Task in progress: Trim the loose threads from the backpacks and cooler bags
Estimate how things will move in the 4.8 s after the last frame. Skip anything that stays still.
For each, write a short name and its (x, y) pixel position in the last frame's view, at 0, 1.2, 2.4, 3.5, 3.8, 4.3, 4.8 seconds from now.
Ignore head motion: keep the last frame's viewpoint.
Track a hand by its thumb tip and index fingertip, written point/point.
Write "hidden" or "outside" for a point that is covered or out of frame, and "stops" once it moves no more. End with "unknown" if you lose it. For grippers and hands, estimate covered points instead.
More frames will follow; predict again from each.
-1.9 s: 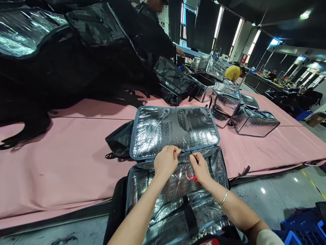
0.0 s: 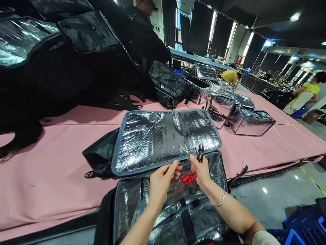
black thread snips with red cord: (200, 154) (196, 165) (194, 164) (189, 165) (194, 163) (189, 152) (190, 144)
left hand: (179, 163)/(180, 166) (181, 160)/(180, 164) (180, 161)/(178, 164) (180, 160)/(178, 165) (179, 160)/(179, 163) (178, 156)/(179, 160) (177, 149)/(178, 153)
right hand: (192, 155)/(194, 162) (194, 168)/(194, 165) (193, 167)/(191, 170) (190, 168)/(188, 167) (193, 164)/(190, 163) (196, 150)/(188, 150) (186, 148)/(190, 150)

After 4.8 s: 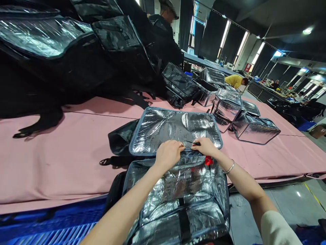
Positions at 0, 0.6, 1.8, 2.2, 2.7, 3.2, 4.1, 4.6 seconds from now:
black thread snips with red cord: (195, 144) (194, 146) (199, 142) (200, 145) (203, 142) (196, 148) (196, 151) (197, 148)
left hand: (183, 147)/(182, 151) (182, 146)/(181, 151) (181, 146)/(181, 149) (187, 153)/(186, 152) (191, 153)/(190, 156) (189, 152)/(190, 155) (180, 160)/(180, 160) (188, 163)/(187, 165)
right hand: (191, 147)/(194, 149) (198, 146)/(194, 147) (197, 149)/(195, 143) (198, 147)/(197, 147) (201, 146)/(201, 142) (200, 147)/(198, 148) (200, 153)/(193, 153) (193, 152)/(193, 151)

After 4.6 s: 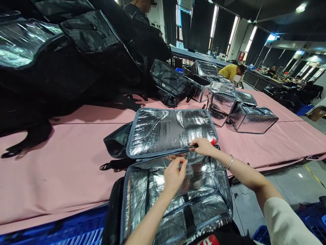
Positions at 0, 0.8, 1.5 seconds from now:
left hand: (185, 162)/(185, 164) (184, 163)/(184, 168) (185, 154)/(185, 156)

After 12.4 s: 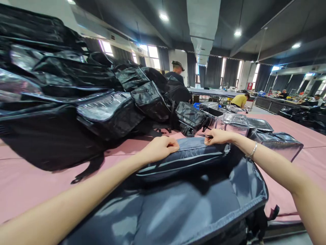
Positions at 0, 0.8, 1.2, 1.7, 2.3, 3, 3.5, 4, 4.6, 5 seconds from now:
black thread snips with red cord: (207, 136) (194, 147) (197, 146) (194, 148) (191, 150) (201, 148) (211, 137) (212, 164) (199, 162) (208, 156)
left hand: (179, 149)/(175, 155) (183, 151)/(181, 156) (183, 151)/(181, 156) (185, 154)/(182, 158) (184, 155)/(183, 158) (192, 155)/(190, 157) (188, 156)/(187, 161) (176, 163)/(184, 163) (181, 166)/(186, 166) (180, 166)/(186, 167)
right hand: (208, 145)/(208, 147) (197, 148)/(198, 144) (200, 143)/(201, 146) (199, 148)/(197, 145) (194, 150)/(193, 148) (206, 144)/(208, 145) (212, 141)/(210, 137) (210, 169)/(209, 162) (198, 167)/(202, 164) (206, 161)/(208, 158)

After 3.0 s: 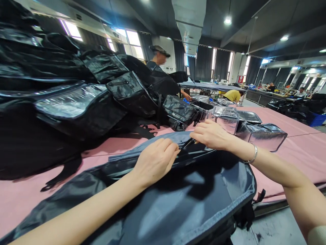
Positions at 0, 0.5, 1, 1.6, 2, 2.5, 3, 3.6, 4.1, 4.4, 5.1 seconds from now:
black thread snips with red cord: (188, 143) (199, 131) (199, 158) (186, 158) (195, 150) (182, 160) (184, 160) (187, 159) (182, 160) (181, 161) (208, 161)
black backpack with foil-lined cooler compartment: (166, 194) (168, 193) (158, 195) (155, 197) (157, 195) (156, 195) (155, 196) (157, 196) (157, 196) (157, 195) (167, 187)
left hand: (178, 151)/(176, 153) (172, 151)/(172, 157) (159, 160)/(169, 160) (165, 163)/(171, 163) (164, 163)/(171, 163) (162, 164)/(169, 165) (162, 164)/(169, 165) (167, 152)/(168, 156) (165, 154)/(165, 158) (165, 152)/(164, 157) (167, 155)/(167, 155)
right hand: (193, 139)/(195, 139) (199, 135)/(197, 131) (196, 163)/(196, 157) (185, 163)/(189, 159) (194, 156)/(196, 152) (181, 166)/(184, 160) (183, 165)/(183, 160) (183, 163)/(184, 162) (182, 164)/(186, 167) (179, 163)/(183, 166) (205, 166)/(207, 167)

